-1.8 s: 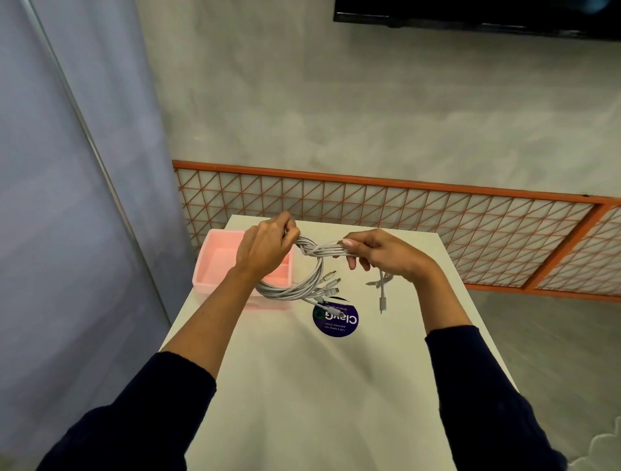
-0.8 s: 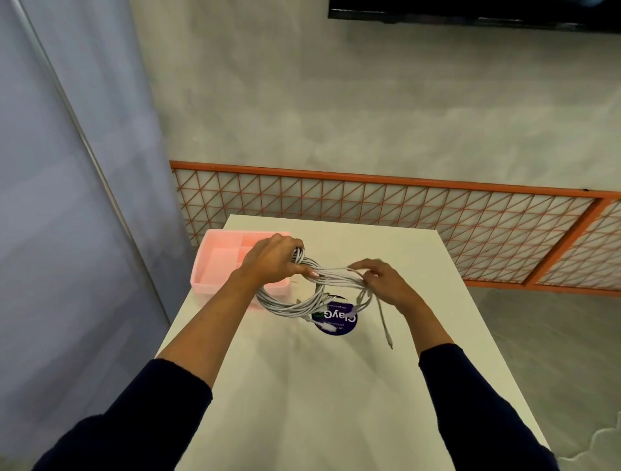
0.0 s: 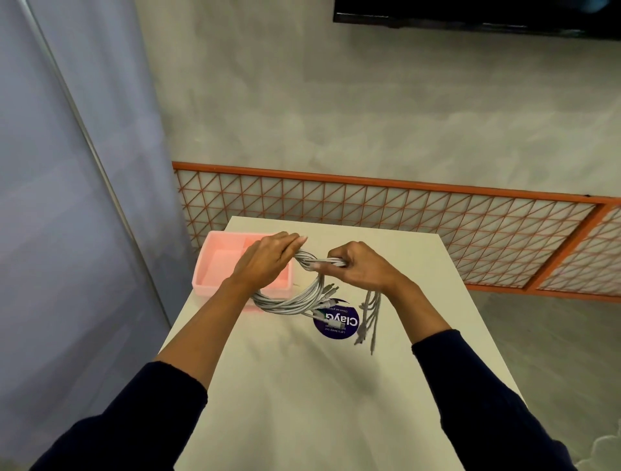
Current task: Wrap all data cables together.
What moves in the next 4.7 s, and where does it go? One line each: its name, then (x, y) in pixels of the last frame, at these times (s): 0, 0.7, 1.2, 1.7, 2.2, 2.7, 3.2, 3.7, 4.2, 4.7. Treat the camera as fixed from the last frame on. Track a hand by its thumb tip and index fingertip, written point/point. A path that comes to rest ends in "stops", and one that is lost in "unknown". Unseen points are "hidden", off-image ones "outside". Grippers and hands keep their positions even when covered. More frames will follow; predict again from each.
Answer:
bundle of grey-white data cables: (299, 286) (307, 259) (312, 250) (303, 237) (298, 220) (306, 226) (318, 226) (328, 241) (330, 256) (332, 266)
left hand: (304, 239)/(302, 244) (313, 197)/(297, 234) (293, 228)/(270, 242) (275, 214)/(291, 234) (266, 195)/(282, 218) (268, 207)/(287, 228) (284, 220)/(303, 236) (309, 237)/(319, 249) (310, 252)/(321, 268) (312, 256)/(322, 275)
right hand: (312, 266)/(336, 281) (343, 228)/(359, 258) (343, 224)/(341, 256) (336, 233)/(347, 265) (314, 263)/(325, 278) (313, 273)/(307, 290) (322, 267)/(305, 249) (328, 258)/(325, 253) (331, 272)/(333, 269) (333, 284)/(331, 280)

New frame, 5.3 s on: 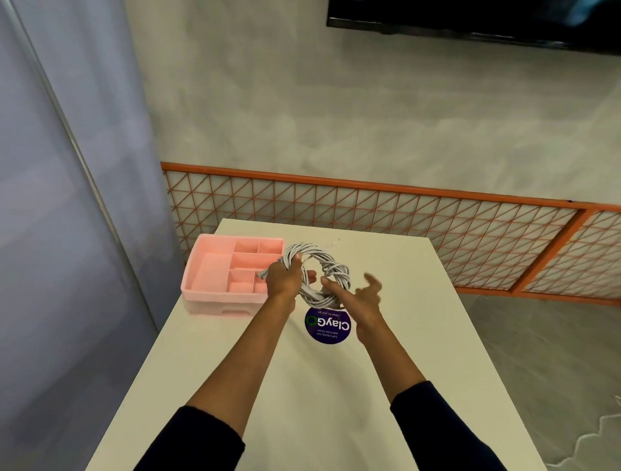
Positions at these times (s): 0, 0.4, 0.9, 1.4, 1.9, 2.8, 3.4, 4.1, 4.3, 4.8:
bundle of grey-white data cables: (315, 276) (319, 299) (315, 293) (319, 288) (306, 289) (309, 289) (310, 293) (314, 298) (313, 303) (314, 310)
left hand: (297, 252)/(301, 264) (318, 264)/(315, 274) (317, 262)/(313, 264) (327, 269)/(323, 272) (312, 258)/(312, 270) (301, 254)/(308, 250) (313, 251)/(321, 260) (332, 284)/(323, 260) (336, 330)/(322, 267) (340, 327)/(324, 275)
right hand: (320, 280)/(353, 274) (325, 278)/(325, 264) (323, 269)/(328, 255) (328, 262)/(336, 259) (327, 268)/(312, 269) (316, 269)/(319, 269) (320, 268)/(323, 281) (324, 277)/(326, 280) stops

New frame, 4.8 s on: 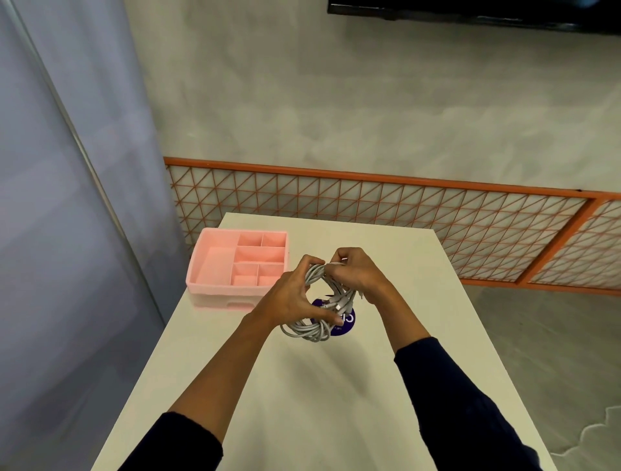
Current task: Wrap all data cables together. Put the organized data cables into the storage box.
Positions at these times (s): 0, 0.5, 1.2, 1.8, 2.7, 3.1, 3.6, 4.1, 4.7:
bundle of grey-white data cables: (317, 302) (317, 289) (310, 295) (315, 296) (325, 279) (325, 282) (330, 286) (334, 293) (345, 313)
left hand: (343, 318)/(327, 267) (334, 290)/(317, 258) (320, 265)/(319, 266) (338, 268)/(335, 262) (323, 246)/(315, 256) (317, 252)/(315, 278) (327, 256)/(315, 271) (325, 270)/(311, 276) (329, 306)/(327, 305)
right hand: (326, 270)/(332, 271) (323, 258)/(330, 253) (331, 260)/(333, 263) (333, 237)/(347, 260) (363, 236)/(340, 271) (365, 256)/(336, 278) (373, 253)/(356, 289) (366, 255)/(351, 285) (370, 294)/(365, 308)

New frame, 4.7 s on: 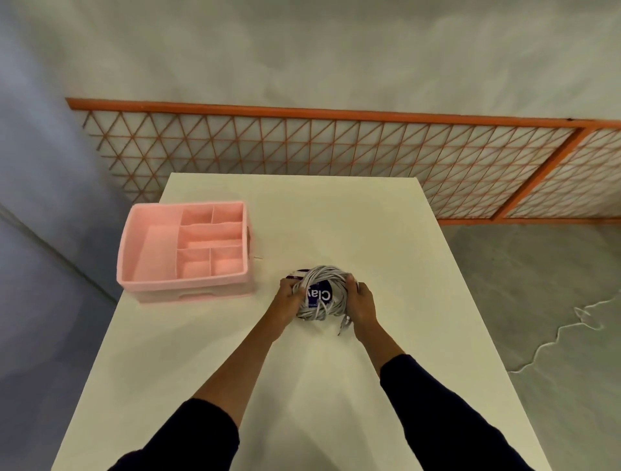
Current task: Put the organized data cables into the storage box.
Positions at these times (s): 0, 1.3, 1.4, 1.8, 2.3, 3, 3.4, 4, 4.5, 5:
bundle of grey-white data cables: (321, 293) (339, 299) stops
clear plastic organizer drawer: (192, 292) (192, 292) (192, 292) (192, 292) (192, 292) (192, 292) (196, 294) (190, 309) (181, 322) (179, 328)
left hand: (302, 290)/(300, 287) (157, 302)/(166, 311) (138, 300)/(126, 309) (142, 285)/(141, 282) (144, 285)/(140, 285) (127, 269)/(115, 249) (123, 269)/(111, 249) (128, 266)/(120, 250) (128, 269)/(130, 265) (125, 270)/(122, 267)
right hand: (348, 273)/(344, 286) (266, 284)/(270, 280) (244, 288)/(262, 278) (230, 277)/(252, 274) (227, 280)/(247, 281) (187, 301)/(186, 297) (190, 294)/(190, 301) (178, 330)/(175, 331) (182, 344)/(166, 352) (176, 356)/(161, 363)

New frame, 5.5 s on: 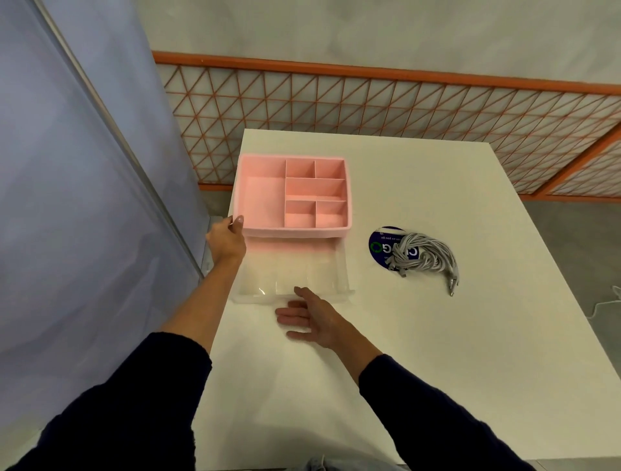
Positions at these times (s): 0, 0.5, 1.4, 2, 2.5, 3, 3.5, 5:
bundle of grey-white data cables: (423, 254) (423, 254) (413, 263) (364, 253) (297, 267) (294, 262) (294, 264) (291, 248)
left hand: (239, 214)/(233, 220) (329, 214)/(331, 211) (427, 276)/(384, 267) (378, 272)/(361, 266) (289, 261)/(290, 267) (283, 263)/(281, 264) (285, 270)/(271, 262) (256, 293)/(235, 265)
right hand: (292, 290)/(285, 306) (376, 248)/(377, 262) (435, 265)/(440, 258) (385, 260)/(389, 259) (313, 270)/(328, 272) (304, 254)/(318, 261) (317, 267)/(313, 250) (326, 298)/(346, 260)

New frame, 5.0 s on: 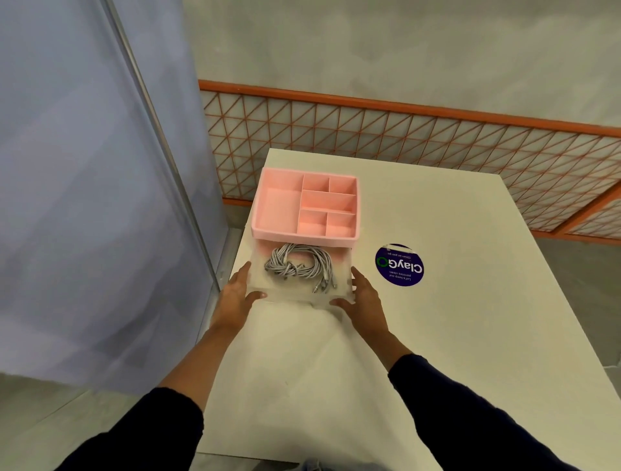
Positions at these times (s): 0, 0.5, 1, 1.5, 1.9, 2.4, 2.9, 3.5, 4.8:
clear plastic organizer drawer: (300, 275) (300, 264) (304, 254) (301, 257) (301, 259) (299, 256) (302, 259) (303, 253) (302, 247)
left hand: (265, 290)/(248, 263) (273, 278)/(245, 238) (277, 261)/(259, 220) (272, 267)/(258, 219) (275, 265)/(260, 220) (270, 270)/(251, 217) (266, 267)/(255, 217) (275, 261)/(259, 218) (264, 225)/(261, 214)
right hand: (329, 302)/(351, 268) (326, 281)/(365, 245) (331, 265)/(352, 237) (328, 271)/(351, 234) (333, 269)/(352, 239) (319, 273)/(336, 247) (306, 281)/(292, 254) (302, 271)/(304, 258) (303, 252)/(321, 232)

